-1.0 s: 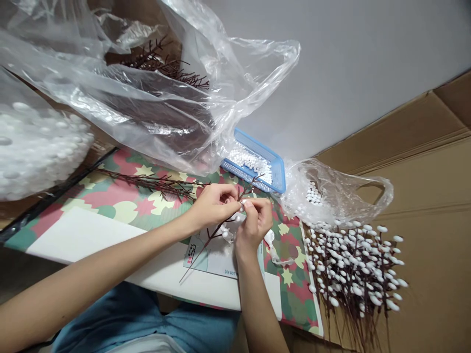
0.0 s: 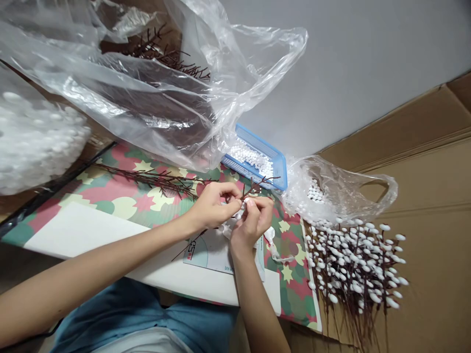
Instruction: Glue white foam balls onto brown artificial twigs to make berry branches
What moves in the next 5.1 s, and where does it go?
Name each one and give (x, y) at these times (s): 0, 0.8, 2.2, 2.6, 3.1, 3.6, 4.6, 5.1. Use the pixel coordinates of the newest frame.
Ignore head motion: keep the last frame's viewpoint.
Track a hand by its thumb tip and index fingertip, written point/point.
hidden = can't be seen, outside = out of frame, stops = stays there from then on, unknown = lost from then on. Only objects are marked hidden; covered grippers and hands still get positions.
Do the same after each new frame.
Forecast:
brown twig with white berries: (224, 213) (224, 215) (203, 208) (214, 215) (216, 216) (217, 218) (215, 221) (213, 224)
white foam ball: (244, 206) (249, 197) (227, 200) (235, 212) stops
white foam ball: hidden hidden hidden (252, 186) (249, 193) (248, 195) (246, 191) (247, 192)
left hand: (240, 203)/(238, 207) (244, 203)/(242, 203) (232, 181)/(220, 185) (240, 194)/(233, 193) (240, 195)/(231, 195) (243, 198)/(231, 198) (242, 197)/(230, 198) (241, 196)/(227, 198)
right hand: (251, 200)/(247, 206) (252, 202)/(249, 200) (250, 151)/(249, 157) (253, 189)/(256, 189) (251, 195)/(253, 195) (252, 198)/(254, 200) (254, 162)/(254, 165) (253, 154)/(253, 159)

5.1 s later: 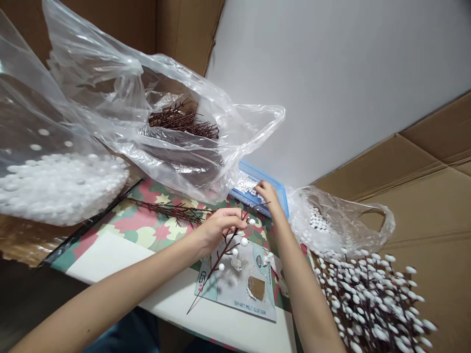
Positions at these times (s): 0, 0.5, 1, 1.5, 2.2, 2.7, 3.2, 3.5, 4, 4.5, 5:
brown twig with white berries: (224, 251) (227, 250) (226, 244) (226, 244) (223, 247) (223, 247) (226, 247) (229, 249) (225, 252) (219, 241) (220, 241)
white foam ball: (244, 241) (246, 244) (242, 244) (242, 244) hidden hidden (244, 248) (247, 250) (243, 249) (234, 241) (237, 237)
white foam ball: (252, 222) (254, 224) (253, 230) (252, 234) (250, 236) (250, 236) (257, 232) (258, 232) hidden hidden hidden
white foam ball: hidden (265, 225) (258, 226) (256, 227) (253, 231) (253, 231) (255, 228) (256, 227) (249, 224) (239, 217) (240, 212)
left hand: (247, 226)/(236, 227) (251, 228)/(241, 231) (252, 229)/(243, 232) (252, 231)/(242, 233) (249, 233)/(239, 232) (251, 233)/(240, 234) (254, 234)/(244, 235) (255, 234)/(245, 237) (254, 217)/(252, 219) (245, 209)/(240, 213) (246, 203)/(241, 209)
right hand: (255, 186)/(256, 190) (265, 226)/(266, 230) (261, 225)/(260, 231) (259, 227)/(258, 233) (255, 230)/(253, 237) (256, 229)/(252, 238) (272, 233)/(270, 232) (261, 232)/(263, 229) (252, 227)/(256, 225) (259, 190)/(258, 193) (249, 180)/(251, 181)

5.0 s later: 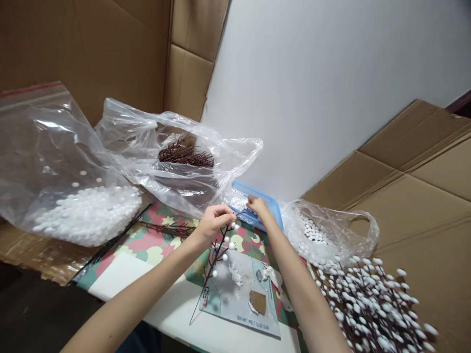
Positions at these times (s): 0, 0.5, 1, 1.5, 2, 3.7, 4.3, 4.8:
brown twig with white berries: (219, 250) (274, 237) (273, 224) (273, 226) (274, 228) (256, 242) (242, 243) (242, 255)
white foam ball: hidden (302, 213) (309, 215) (304, 215) (301, 216) (268, 199) hidden hidden
small brown cardboard piece: (258, 302) (258, 302) (258, 302) (258, 302) (258, 302) (258, 302) (258, 303) (273, 285)
left hand: (237, 217)/(234, 222) (299, 209)/(294, 216) (293, 208)/(292, 216) (291, 209)/(293, 217) (294, 213)/(295, 221) (249, 273)/(246, 282) (228, 259)/(226, 270) (231, 264)/(230, 274)
right hand: (244, 199)/(246, 199) (304, 214)/(306, 219) (307, 216)/(311, 218) (303, 216)/(307, 220) (302, 219)/(304, 225) (249, 298)/(241, 302) (266, 302)/(265, 301) (281, 292)/(285, 295)

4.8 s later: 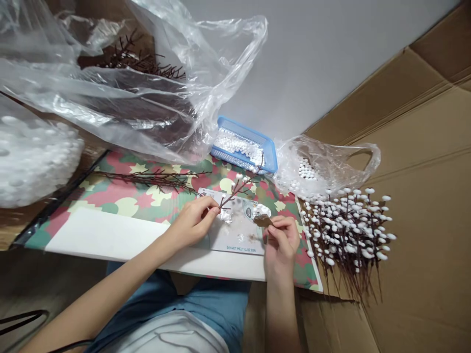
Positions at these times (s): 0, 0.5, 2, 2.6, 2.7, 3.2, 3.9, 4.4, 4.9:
brown twig with white berries: (230, 198) (233, 201) (236, 205) stops
small brown cardboard piece: (263, 222) (242, 216) (251, 212) (263, 216) (267, 217) (263, 216) (264, 216) (266, 216) (269, 214)
left hand: (218, 208)/(217, 216) (218, 211)/(219, 219) (219, 214)/(219, 225) stops
right hand: (270, 226)/(274, 228) (251, 220)/(254, 224) (256, 214)/(260, 216) (268, 218)/(272, 220) (270, 218)/(276, 219) (268, 217)/(274, 218) (270, 219)/(274, 221) (273, 220)/(276, 223) (275, 219)/(279, 222)

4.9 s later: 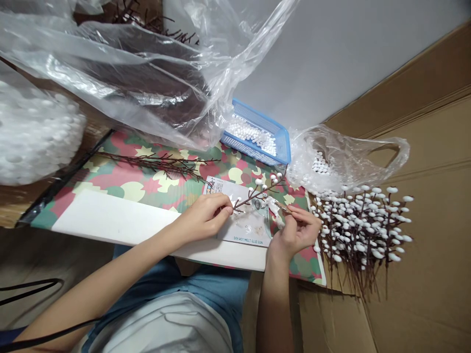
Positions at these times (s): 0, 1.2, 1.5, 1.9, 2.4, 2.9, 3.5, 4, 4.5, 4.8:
small brown cardboard piece: (283, 208) (294, 209) (293, 207) (290, 207) (291, 207) (292, 209) (302, 204) (301, 203) (299, 204) (304, 205)
right hand: (288, 213)/(293, 217) (298, 212)/(303, 215) (297, 209)/(302, 212) (293, 208)/(298, 211) (294, 209)/(299, 211) (293, 209)/(297, 212) (305, 206)/(310, 210) (305, 207)/(309, 210) (301, 205)/(305, 208) (306, 208)/(311, 210)

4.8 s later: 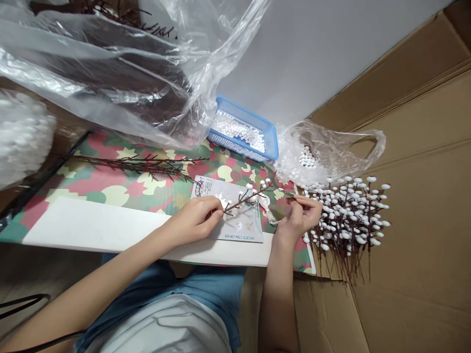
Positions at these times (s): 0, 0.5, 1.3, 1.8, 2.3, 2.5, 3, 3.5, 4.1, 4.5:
small brown cardboard piece: (291, 199) (286, 198) (288, 192) (284, 191) (280, 192) (279, 192) (287, 193) stops
right hand: (294, 201)/(298, 203) (288, 200)/(291, 202) (290, 198)/(295, 200) (285, 197)/(291, 198) (283, 198)/(288, 199) (281, 197)/(286, 198) (288, 198)/(293, 200) stops

